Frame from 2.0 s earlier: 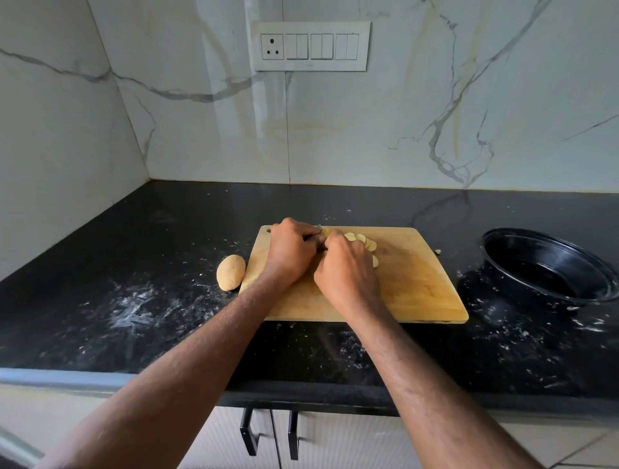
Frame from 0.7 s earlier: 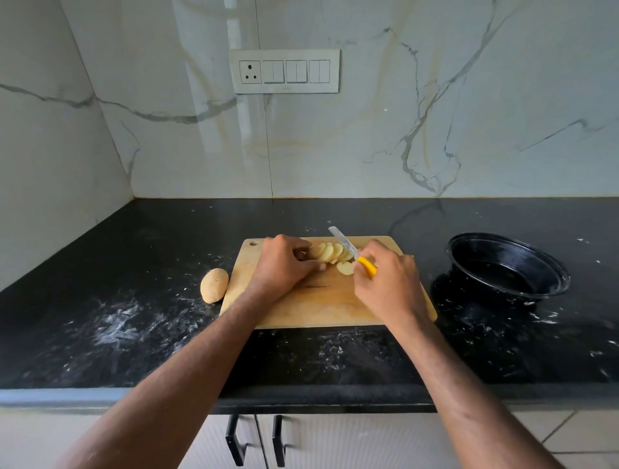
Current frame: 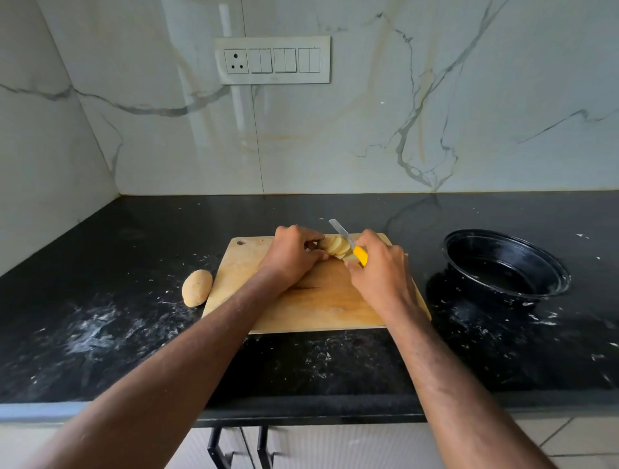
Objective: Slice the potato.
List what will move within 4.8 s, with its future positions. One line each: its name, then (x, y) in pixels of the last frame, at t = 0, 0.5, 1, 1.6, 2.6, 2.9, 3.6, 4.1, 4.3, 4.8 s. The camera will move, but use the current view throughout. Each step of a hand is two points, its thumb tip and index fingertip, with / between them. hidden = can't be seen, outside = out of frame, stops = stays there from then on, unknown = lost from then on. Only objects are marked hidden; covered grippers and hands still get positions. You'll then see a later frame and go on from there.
yellow-handled knife: (353, 246) (323, 253) (315, 261) (323, 260) (311, 255) (310, 254) (305, 253) (304, 272) (314, 280) (307, 262)
brown oval potato: (196, 288) (196, 288) (196, 286) (282, 252) stops
left hand: (325, 253)/(323, 235) (283, 262)/(287, 250) (212, 289)/(191, 278) (277, 272)/(285, 242) (289, 259)/(285, 239) (290, 260)/(288, 236) (287, 258)/(290, 240) (291, 258)/(283, 238) (290, 258)/(283, 236) (288, 260)/(282, 256)
right hand: (348, 257)/(360, 246) (331, 272)/(331, 258) (324, 275)/(319, 262) (329, 271)/(328, 261) (316, 264)/(316, 256) (313, 258)/(314, 252) (307, 256)/(309, 248) (307, 284)/(308, 270) (319, 287)/(318, 277) (313, 269)/(311, 263)

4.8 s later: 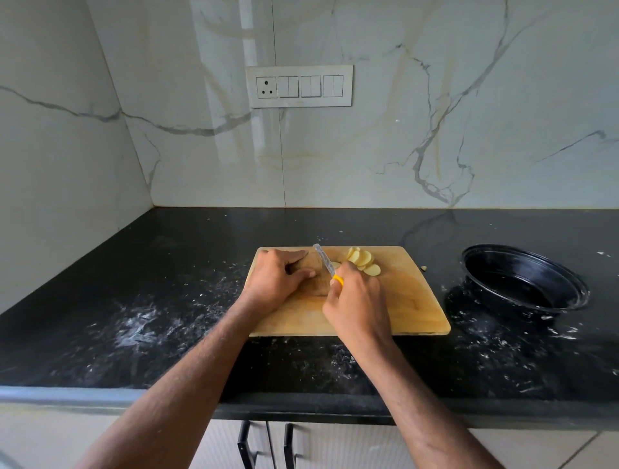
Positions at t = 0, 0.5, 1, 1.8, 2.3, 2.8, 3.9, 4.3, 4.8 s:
yellow-handled knife: (332, 271) (329, 270) (318, 277) (342, 279) (328, 271) (326, 275) (330, 286) (337, 284) (330, 269)
left hand: (313, 269)/(306, 265) (313, 268)/(307, 250) (313, 268)/(301, 247) (311, 270)/(306, 247) (311, 272)/(312, 260) (311, 268)/(307, 248) (310, 265)/(304, 251) (311, 271)/(305, 252) (310, 268)/(300, 266)
right hand: (337, 277)/(336, 272) (335, 274)/(332, 269) (323, 281)/(323, 270) (348, 285)/(344, 281) (332, 275)/(331, 270) (332, 283)/(329, 272) (336, 292)/(332, 285) (343, 289)/(340, 287) (335, 278)/(333, 273)

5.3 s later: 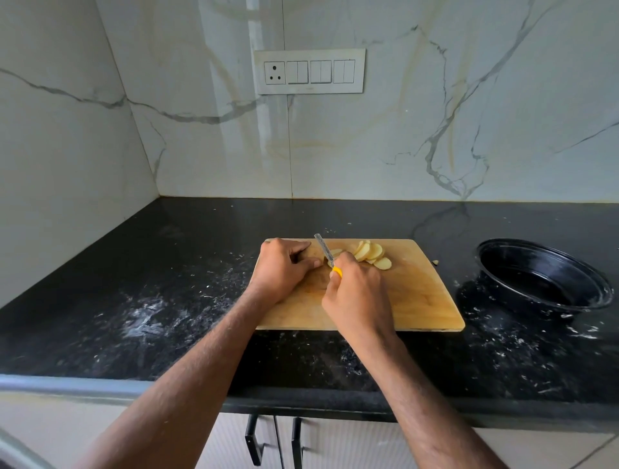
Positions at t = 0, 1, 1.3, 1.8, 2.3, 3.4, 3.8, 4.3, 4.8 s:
yellow-handled knife: (332, 263) (323, 276) (336, 281) (348, 273) (332, 265) (324, 262) (321, 265) (332, 278) (338, 277)
left hand: (318, 260)/(308, 266) (317, 260)/(314, 256) (317, 256)/(311, 256) (316, 260)/(306, 238) (319, 258)/(318, 254) (316, 258)/(309, 261) (313, 258)/(309, 260) (314, 255)/(312, 256) (312, 259)/(302, 240)
right hand: (338, 269)/(336, 259) (326, 281)/(325, 269) (343, 288)/(339, 282) (354, 280)/(349, 280) (334, 270)/(333, 265) (328, 267)/(324, 260) (324, 268)/(322, 257) (339, 285)/(335, 281) (343, 283)/(339, 282)

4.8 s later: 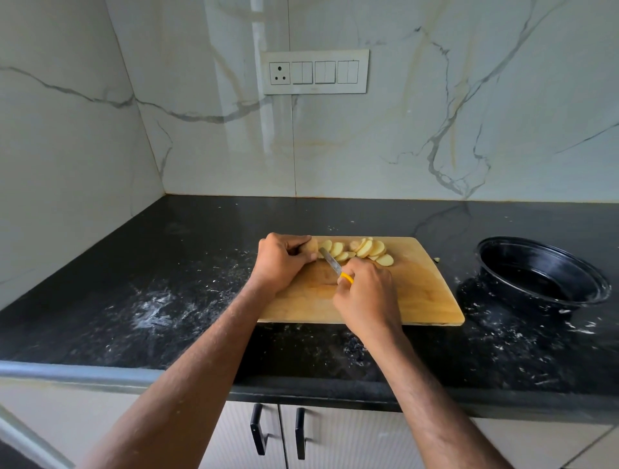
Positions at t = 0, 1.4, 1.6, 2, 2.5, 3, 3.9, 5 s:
yellow-handled knife: (340, 272) (327, 260) (326, 260) (318, 255) (314, 258) (324, 269) (332, 261) (324, 261)
left hand: (316, 255)/(306, 236) (315, 254)/(311, 238) (313, 254)/(316, 248) (311, 256)/(309, 258) (306, 255)/(311, 255) (306, 251)/(309, 246) (316, 256)/(310, 246) (312, 253)/(309, 253)
right hand: (346, 278)/(342, 277) (331, 262)/(332, 258) (331, 263)/(330, 256) (322, 261)/(321, 249) (315, 260)/(317, 248) (328, 276)/(326, 264) (335, 267)/(333, 262) (331, 266)/(327, 258)

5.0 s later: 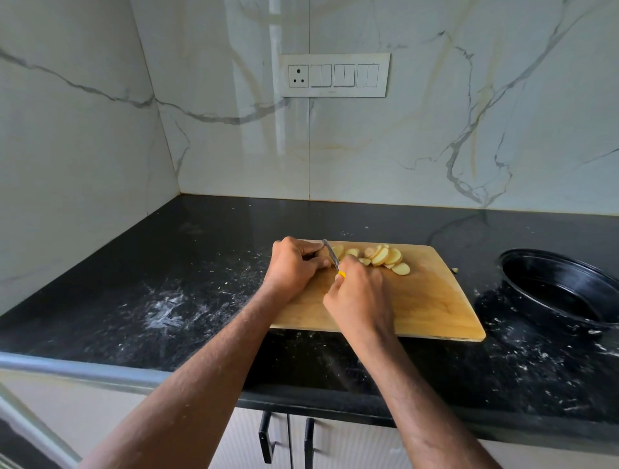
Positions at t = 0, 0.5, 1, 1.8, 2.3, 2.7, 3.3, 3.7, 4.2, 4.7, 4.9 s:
yellow-handled knife: (339, 268) (327, 266) (339, 278) (338, 270) (334, 268) (330, 265) (322, 264) (341, 278) (343, 265) (336, 266) (333, 266)
left hand: (326, 259)/(323, 258) (322, 260)/(320, 248) (313, 258)/(311, 263) (324, 257)/(322, 255) (318, 257)/(322, 262) (313, 258)/(319, 266) (311, 261)/(314, 269) (310, 256)/(315, 265) (317, 256)/(315, 245) (316, 253)/(321, 250) (315, 252)/(320, 249)
right hand: (346, 274)/(342, 265) (330, 269)/(332, 254) (346, 286)/(341, 276) (340, 276)/(340, 270) (340, 272)/(339, 261) (336, 273)/(334, 259) (327, 276)/(328, 258) (346, 284)/(342, 284) (348, 273)/(346, 271) (339, 272)/(339, 271) (337, 273)/(336, 268)

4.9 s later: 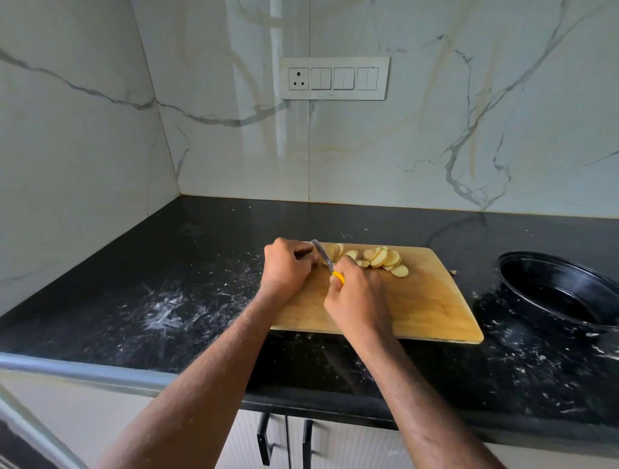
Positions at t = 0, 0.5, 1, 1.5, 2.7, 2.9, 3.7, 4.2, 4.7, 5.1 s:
yellow-handled knife: (332, 268) (330, 268) (324, 265) (321, 263) (322, 271) (337, 278) (360, 265) (357, 260) stops
left hand: (314, 253)/(319, 251) (311, 254)/(315, 250) (303, 257)/(315, 258) (302, 253)/(313, 257) (305, 255)/(311, 254) (306, 252)/(310, 250) (305, 257)/(314, 245) (310, 254)/(315, 240) (316, 256)/(311, 239) (315, 254)/(314, 254)
right hand: (336, 275)/(334, 270) (334, 274)/(332, 266) (328, 271)/(328, 257) (323, 271)/(323, 256) (329, 281)/(325, 269) (346, 284)/(342, 284) (362, 273)/(361, 267) (359, 268)/(358, 263) stops

